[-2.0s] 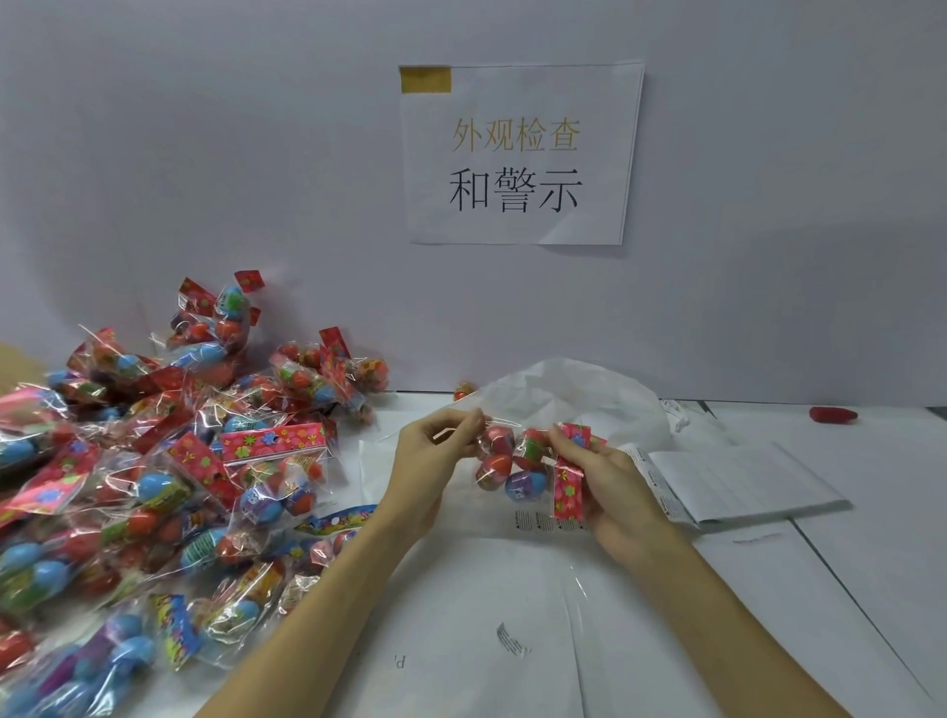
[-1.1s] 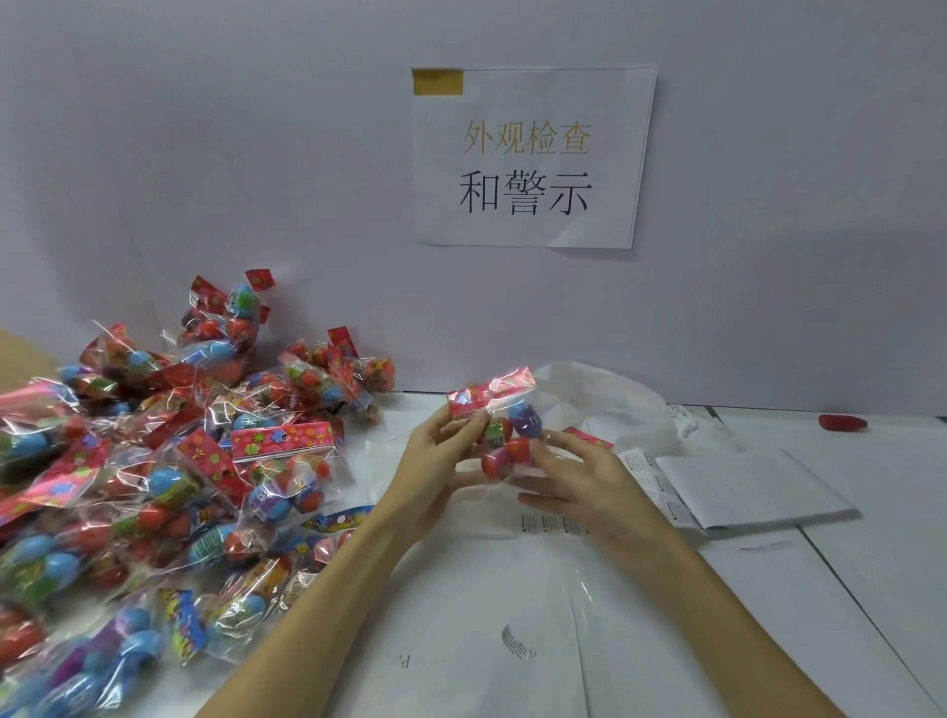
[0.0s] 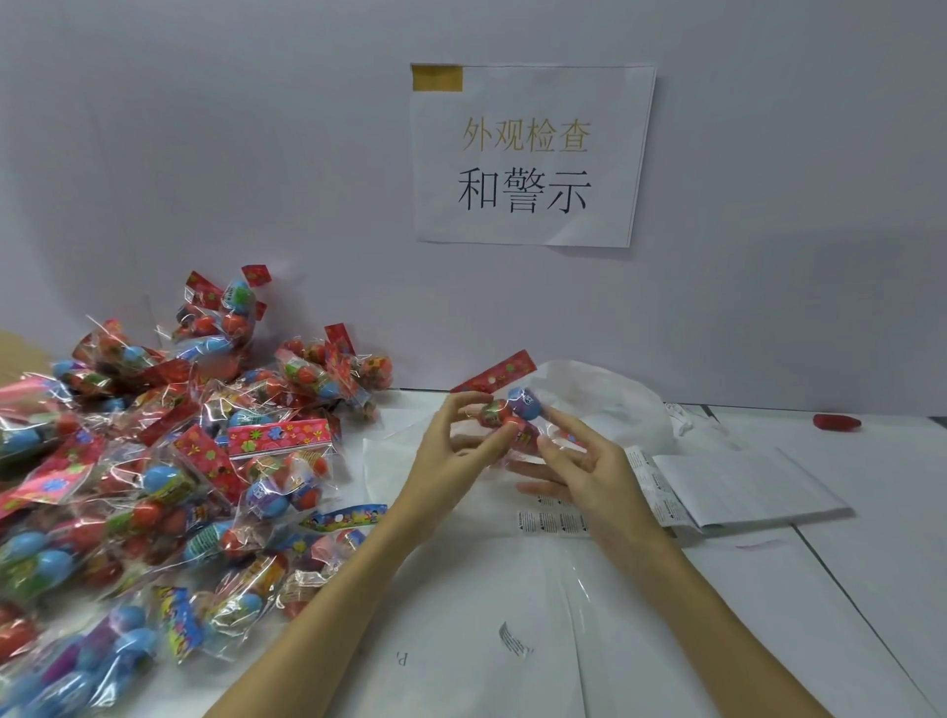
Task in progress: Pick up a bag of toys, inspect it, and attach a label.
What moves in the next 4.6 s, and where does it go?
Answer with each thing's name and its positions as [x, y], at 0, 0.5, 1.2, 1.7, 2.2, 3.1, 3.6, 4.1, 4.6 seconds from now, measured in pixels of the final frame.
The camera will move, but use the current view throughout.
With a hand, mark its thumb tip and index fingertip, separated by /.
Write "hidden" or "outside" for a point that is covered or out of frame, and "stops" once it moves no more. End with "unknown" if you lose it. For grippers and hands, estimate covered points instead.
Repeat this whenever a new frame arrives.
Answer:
bag of toy eggs with red header: [507, 407] [475, 400] [497, 428] [498, 427] [497, 425] [479, 407] [502, 410] [505, 409] [511, 410]
small white printed label: hidden hidden hidden hidden [535, 489] [559, 433] [534, 433] stops
left hand: [515, 424]/[498, 400] [471, 419]/[493, 413] [525, 491]/[519, 468] [518, 486]/[516, 478] [517, 485]/[515, 477] [498, 425]/[502, 399] [517, 428]/[505, 388] [501, 421]/[500, 394] [517, 425]/[507, 391]
right hand: [540, 435]/[534, 401] [541, 469]/[532, 432] [536, 498]/[533, 479] [558, 473]/[532, 463] [542, 490]/[541, 489] [568, 430]/[565, 426] [551, 428]/[546, 423] [541, 434]/[538, 430] [542, 435]/[539, 432]

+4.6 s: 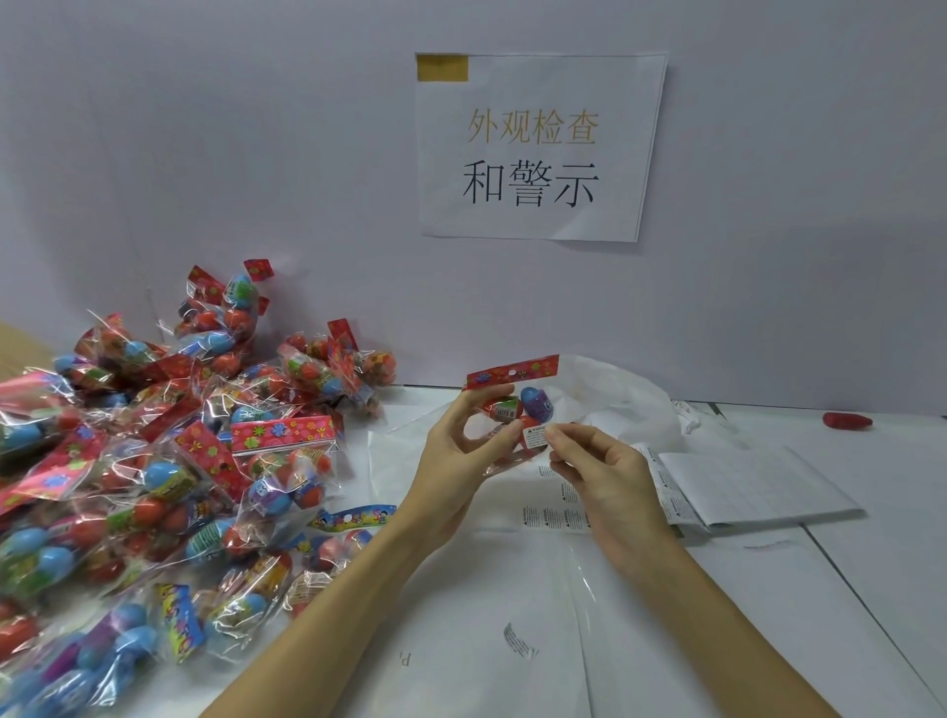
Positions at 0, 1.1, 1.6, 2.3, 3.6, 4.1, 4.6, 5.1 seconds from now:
bag of toy eggs with red header: [516, 407] [524, 411] [545, 447] [564, 447] [859, 466] stops
bag of toy eggs with blue header: [331, 551] [331, 551] [331, 551] [331, 551] [331, 551] [386, 523] [434, 499] [525, 439]
small white printed label: [536, 435] [529, 442] [518, 466] hidden hidden hidden hidden hidden
left hand: [523, 422]/[512, 388] [527, 430]/[472, 351] [514, 412]/[537, 408] [526, 428]/[509, 389] [386, 471]/[380, 433] [412, 348]/[401, 361] [355, 375]/[382, 389] [498, 385]/[514, 403]
right hand: [548, 433]/[544, 430] [556, 438]/[532, 428] [577, 408]/[551, 414] [576, 434]/[552, 434] [571, 417]/[540, 420] [519, 463]/[492, 468] [438, 534]/[438, 470] [549, 429]/[547, 406]

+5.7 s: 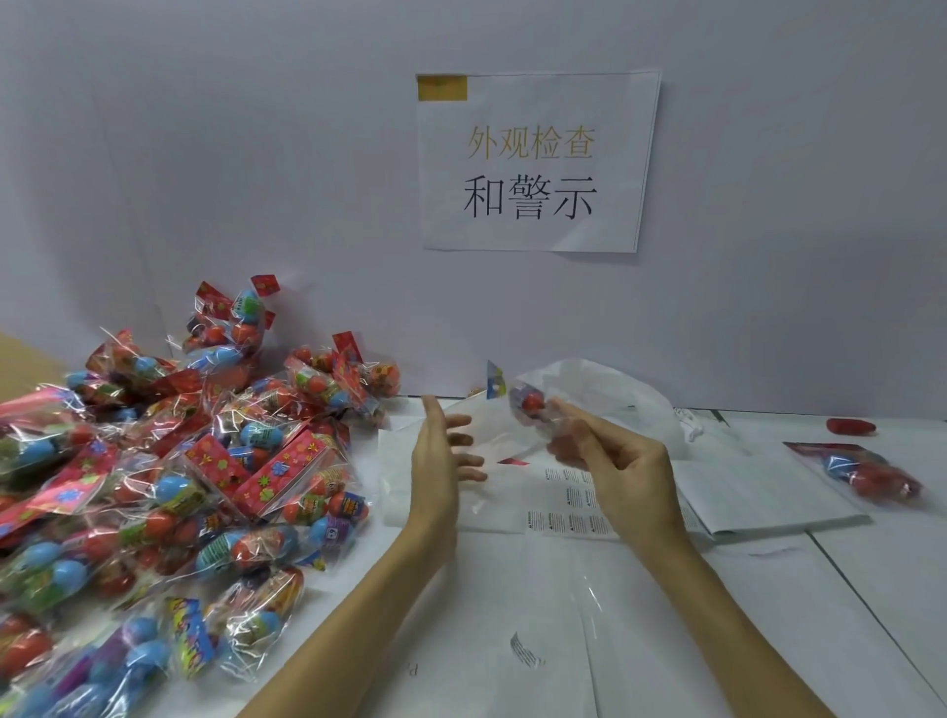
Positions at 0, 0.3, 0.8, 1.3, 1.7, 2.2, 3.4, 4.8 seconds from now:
bag of toy eggs with blue header: [530, 403] [498, 445] [525, 461] [562, 493] [545, 479] [512, 463] [542, 473] [512, 453]
left hand: [436, 397]/[476, 420] [488, 408]/[509, 419] [489, 408]/[522, 420] [507, 418]/[517, 427] [511, 419]/[519, 415] [503, 413]/[513, 416] [554, 484]/[552, 450] [496, 418]/[504, 417]
right hand: [574, 422]/[559, 403] [546, 442]/[539, 406] [585, 414]/[546, 431] [565, 424]/[547, 454] [578, 428]/[571, 477] [560, 466]/[534, 432] [571, 431]/[558, 422] [530, 455]/[512, 442]

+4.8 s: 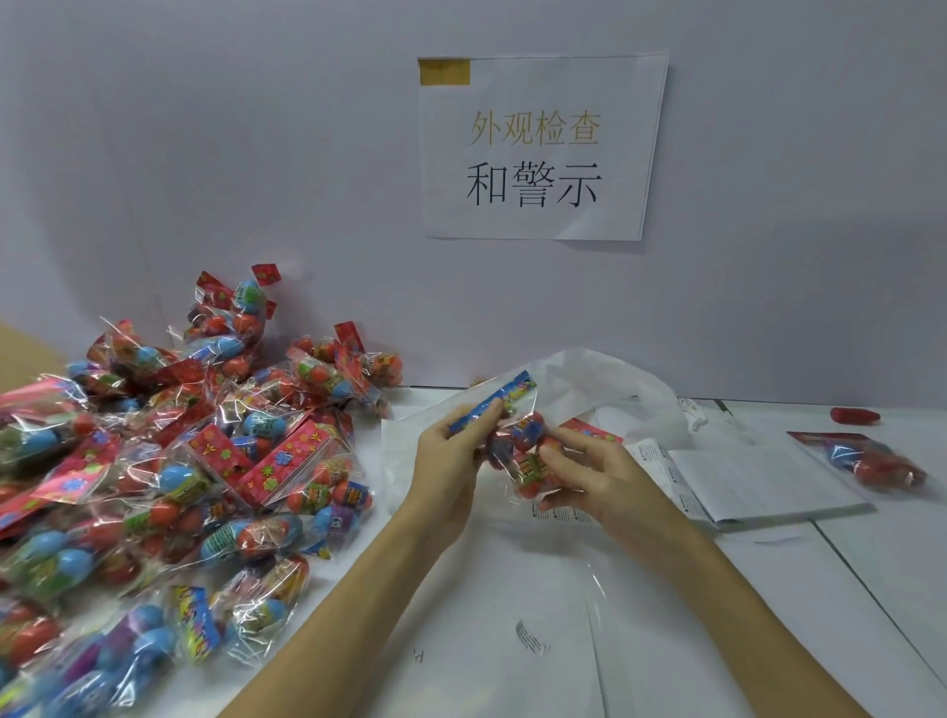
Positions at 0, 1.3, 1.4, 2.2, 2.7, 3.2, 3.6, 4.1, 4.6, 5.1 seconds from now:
bag of toy eggs with blue header: [518, 441] [531, 427] [525, 427] [533, 443] [523, 431] [534, 425] [492, 402] [500, 423] stops
left hand: [500, 408]/[508, 406] [495, 406]/[506, 418] [489, 409]/[501, 416] [503, 399]/[478, 382] [545, 457]/[529, 378] [527, 451]/[535, 383] [493, 437]/[520, 438] [534, 498]/[526, 471] [521, 473]/[524, 479] [520, 473]/[525, 480]
right hand: [535, 444]/[516, 431] [533, 465]/[534, 465] [537, 467]/[535, 468] [567, 450]/[542, 415] [560, 427]/[537, 439] [563, 446]/[537, 439] [542, 513]/[530, 464] [535, 506]/[532, 481] [540, 491]/[551, 474] [539, 485]/[541, 479]

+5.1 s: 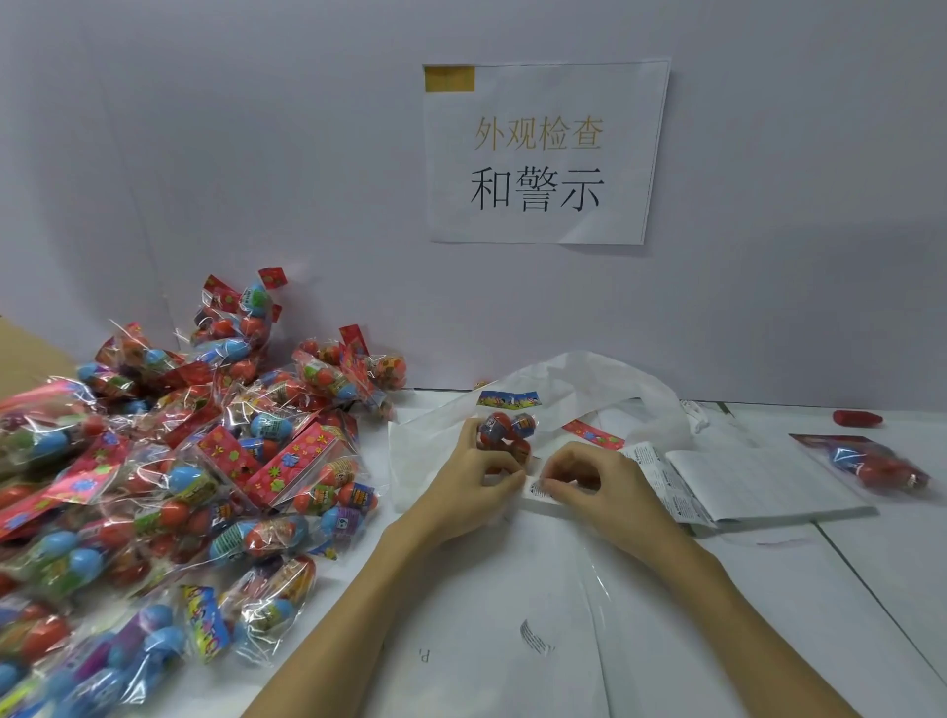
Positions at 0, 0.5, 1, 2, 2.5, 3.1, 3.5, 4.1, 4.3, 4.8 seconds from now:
bag of toy eggs with blue header: [505, 426] [494, 410] [512, 414] [511, 417] [515, 414] [555, 419] [552, 410] [621, 410] [554, 435] outside
small white printed label: [540, 487] [558, 426] [545, 437] [541, 438] [545, 432] hidden hidden hidden hidden hidden
left hand: [524, 474]/[529, 481] [519, 430]/[507, 423] [538, 456]/[528, 419] [539, 439]/[529, 420] [537, 431]/[524, 416] [538, 430]/[542, 424] [510, 415]/[540, 420] [571, 463]/[576, 445] [556, 439]/[541, 416] [501, 415]/[524, 425]
right hand: [542, 487]/[544, 481] [563, 435]/[565, 419] [559, 436]/[556, 438] [555, 426]/[581, 405] [560, 439]/[548, 439] [563, 455]/[545, 452] [564, 436]/[553, 427] [613, 414]/[604, 415] [567, 443]/[555, 431] [909, 389]/[890, 340]

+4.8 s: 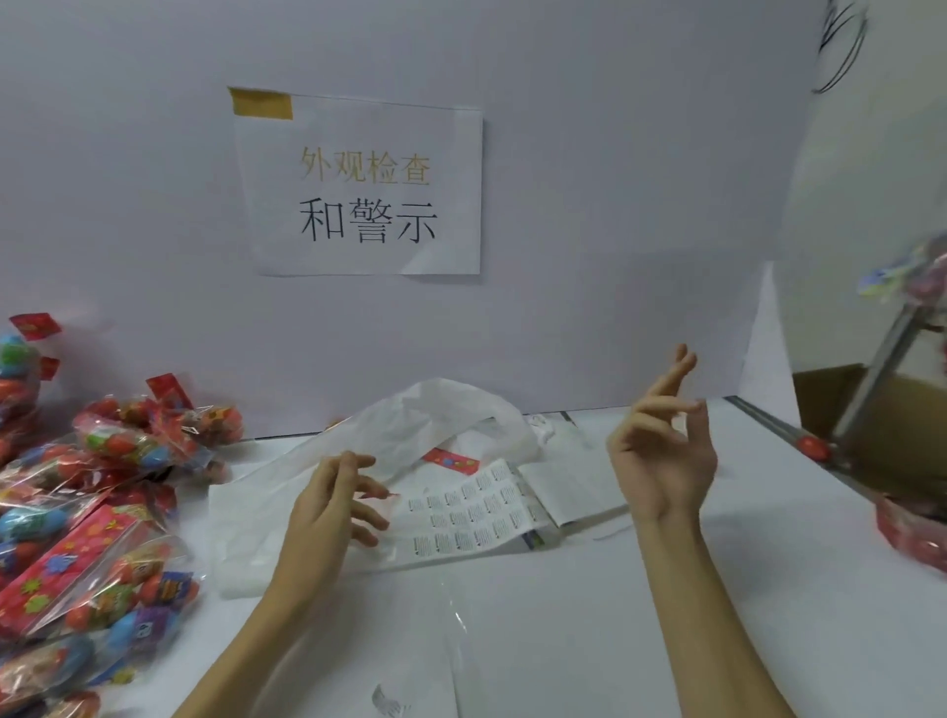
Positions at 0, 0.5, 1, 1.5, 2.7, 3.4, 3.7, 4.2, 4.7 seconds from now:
bag of toy eggs with red header: [665, 448] [668, 444] [841, 432] hidden hidden hidden hidden hidden hidden
bag of toy eggs with red header: [141, 446] [141, 446] [141, 446] [141, 446] [158, 455] [286, 468] [302, 484] [403, 484] [365, 458]
left hand: [346, 459]/[374, 465] [362, 469]/[393, 505] [376, 471]/[402, 508] [325, 498]/[329, 477] [137, 523]/[119, 468] [308, 472]/[307, 450] [301, 475]/[304, 455] [369, 460]/[378, 452] [325, 446]/[341, 440]
right hand: [680, 390]/[664, 351] [643, 450]/[648, 425] [737, 457]/[764, 382] [509, 462]/[497, 450] [476, 472]/[460, 475] [417, 511]/[406, 524] [419, 509]/[404, 520] [410, 462]/[410, 448] [435, 446]/[438, 445]

